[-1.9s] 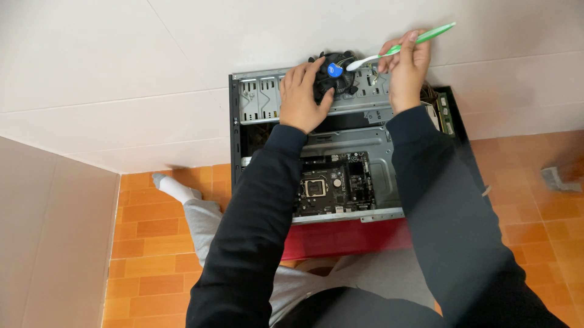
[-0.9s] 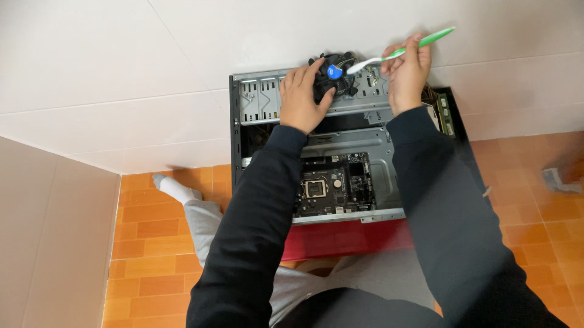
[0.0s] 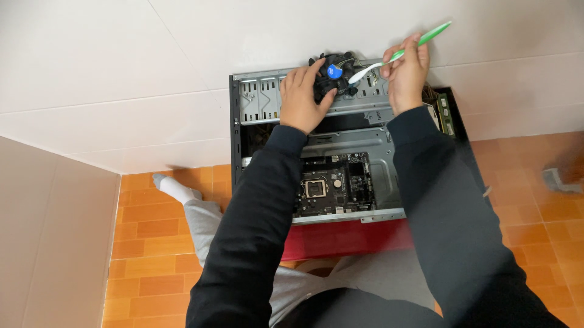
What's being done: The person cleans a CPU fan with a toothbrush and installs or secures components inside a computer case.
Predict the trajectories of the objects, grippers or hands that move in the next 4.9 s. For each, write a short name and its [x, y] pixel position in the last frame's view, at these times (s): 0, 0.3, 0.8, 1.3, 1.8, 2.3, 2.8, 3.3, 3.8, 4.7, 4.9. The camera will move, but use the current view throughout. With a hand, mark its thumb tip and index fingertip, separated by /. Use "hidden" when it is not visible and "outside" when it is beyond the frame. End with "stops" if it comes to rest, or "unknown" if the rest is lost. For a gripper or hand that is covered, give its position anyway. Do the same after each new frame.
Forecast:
green and white toothbrush: [400, 54] [400, 50] [402, 50] [401, 51] [401, 50] [398, 54] [401, 49] [398, 50] [397, 51] [417, 55] [413, 58]
left hand: [334, 93]/[322, 59] [335, 92]/[321, 57] [335, 93]/[321, 58] [336, 93]/[324, 59] [335, 94]/[325, 60] [335, 94]/[325, 59] [329, 79]/[324, 77] [325, 78]/[326, 71] [337, 89]/[326, 66] [339, 97]/[315, 50] [340, 96]/[315, 45]
right hand: [421, 32]/[405, 46] [418, 32]/[402, 45] [423, 32]/[407, 42] [421, 32]/[404, 44] [422, 33]/[406, 44] [416, 33]/[401, 47] [417, 33]/[402, 40] [416, 32]/[400, 43] [416, 32]/[400, 45] [443, 29]/[422, 33] [438, 32]/[421, 32]

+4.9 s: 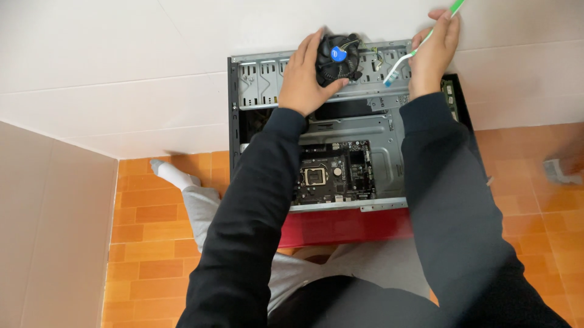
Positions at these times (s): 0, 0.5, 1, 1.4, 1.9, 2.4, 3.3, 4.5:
black CPU cooler fan with blue label: [339, 57] [336, 59] [327, 48] [293, 36] [326, 52] [325, 82] [340, 78] [345, 119]
green and white toothbrush: [425, 40] [411, 30] [400, 27] [365, 52] [358, 72] stops
left hand: [345, 83]/[319, 27] [343, 85]/[316, 35] [337, 72]/[305, 24] [312, 55]/[270, 22] [300, 66]/[329, 54] [298, 65]/[336, 100] [309, 62]/[343, 87] [305, 147]/[301, 141]
right hand: [450, 15]/[432, 15] [417, 13]/outside [392, 21]/[397, 17] [354, 54]/[354, 46] [369, 31]/[368, 39] [371, 105]/[329, 44] [365, 99]/[340, 53] [346, 121]/[336, 107]

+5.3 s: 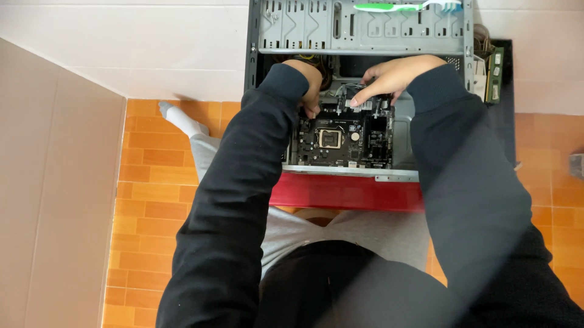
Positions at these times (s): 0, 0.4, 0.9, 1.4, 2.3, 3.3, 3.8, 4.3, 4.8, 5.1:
black CPU cooler fan with blue label: [363, 100] [361, 103] [360, 108] [361, 109] [363, 110] [359, 109] stops
left hand: [318, 111]/[311, 115] [308, 121]/[302, 116] [312, 98]/[314, 92] [315, 100]/[316, 93] [321, 93]/[316, 93] [318, 105]/[317, 100] [326, 100]/[314, 98] [317, 106]/[312, 105] [314, 106]/[310, 106] [317, 105]/[313, 102]
right hand: [354, 105]/[369, 82] [349, 109]/[362, 85] [347, 114]/[358, 90] [347, 115]/[359, 88] [348, 116]/[361, 90] [347, 115]/[361, 85] [347, 116]/[361, 85] [346, 117]/[359, 85] stops

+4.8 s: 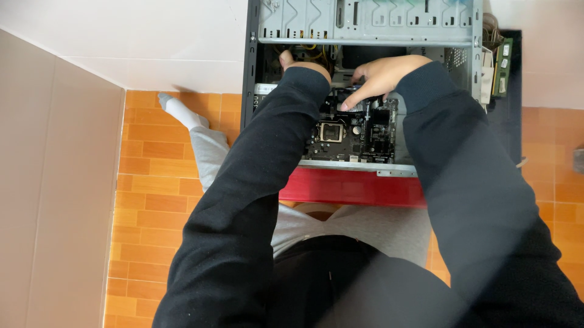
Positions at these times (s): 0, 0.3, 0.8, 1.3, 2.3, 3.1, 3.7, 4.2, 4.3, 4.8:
black CPU cooler fan with blue label: [359, 103] [358, 103] [360, 106] [358, 106] [357, 97] [356, 97] [348, 100] [348, 100] [348, 101] [347, 122]
left hand: [315, 96]/[311, 96] [318, 96]/[314, 92] [322, 95]/[307, 95] [324, 92]/[310, 91] [315, 90]/[308, 89] [315, 90]/[308, 86] [353, 89]/[345, 77] [343, 123]/[347, 67] [342, 126]/[344, 69] [332, 139]/[328, 119]
right hand: [346, 110]/[359, 78] [345, 110]/[359, 78] [346, 114]/[358, 84] [344, 113]/[357, 86] [346, 109]/[356, 74] [346, 110]/[356, 78] [353, 117]/[356, 85] [356, 122]/[357, 66] [357, 123]/[353, 67] [352, 112]/[342, 72]

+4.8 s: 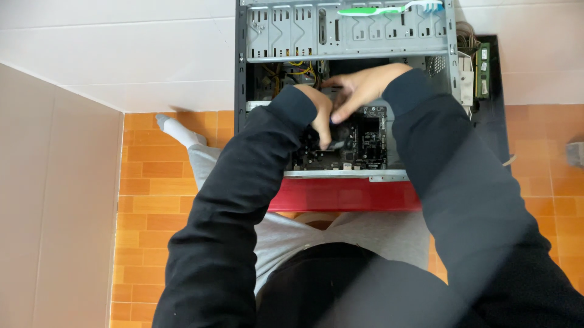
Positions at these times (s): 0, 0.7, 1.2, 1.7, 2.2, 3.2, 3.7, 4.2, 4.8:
black CPU cooler fan with blue label: [335, 130] [323, 152] [326, 152] [319, 152] [319, 154] [318, 165] stops
left hand: [321, 148]/[316, 130] [312, 162]/[327, 112] [322, 159]/[320, 137] [321, 151]/[317, 130] [322, 150]/[313, 131] [317, 160]/[318, 139] [318, 161]/[320, 137] [321, 160]/[320, 142] [328, 155]/[340, 123]
right hand: [337, 121]/[326, 84] [328, 105]/[335, 84] [328, 103]/[334, 83] [329, 103]/[337, 82] [331, 106]/[339, 88] [329, 110]/[337, 98] [331, 104]/[334, 98] [337, 100]/[339, 96] [332, 97]/[337, 95]

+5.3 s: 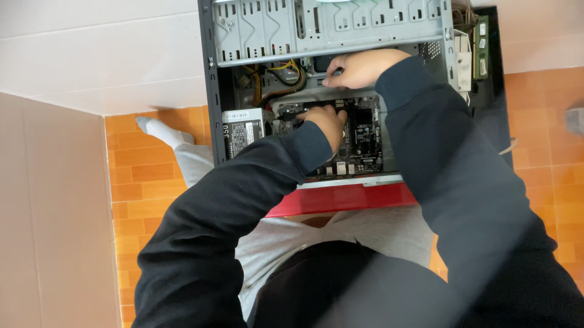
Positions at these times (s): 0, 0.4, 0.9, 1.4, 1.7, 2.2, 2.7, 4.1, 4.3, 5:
black CPU cooler fan with blue label: [316, 154] [316, 153] [315, 144] stops
left hand: [325, 150]/[337, 114] [315, 140]/[321, 124] [315, 141]/[311, 117] [316, 137]/[325, 112] [318, 132]/[324, 112] [325, 104]/[328, 100] [333, 106]/[329, 100] [334, 109]/[327, 101] [332, 108]/[324, 102] [329, 108]/[324, 102]
right hand: [325, 85]/[331, 75] [324, 85]/[330, 73] [326, 84]/[332, 72] [327, 85]/[334, 72] [328, 81]/[332, 71] [343, 74]/[339, 73] [340, 81]/[343, 79] [339, 78]/[342, 68] [345, 74]/[345, 72] [355, 87]/[349, 75]

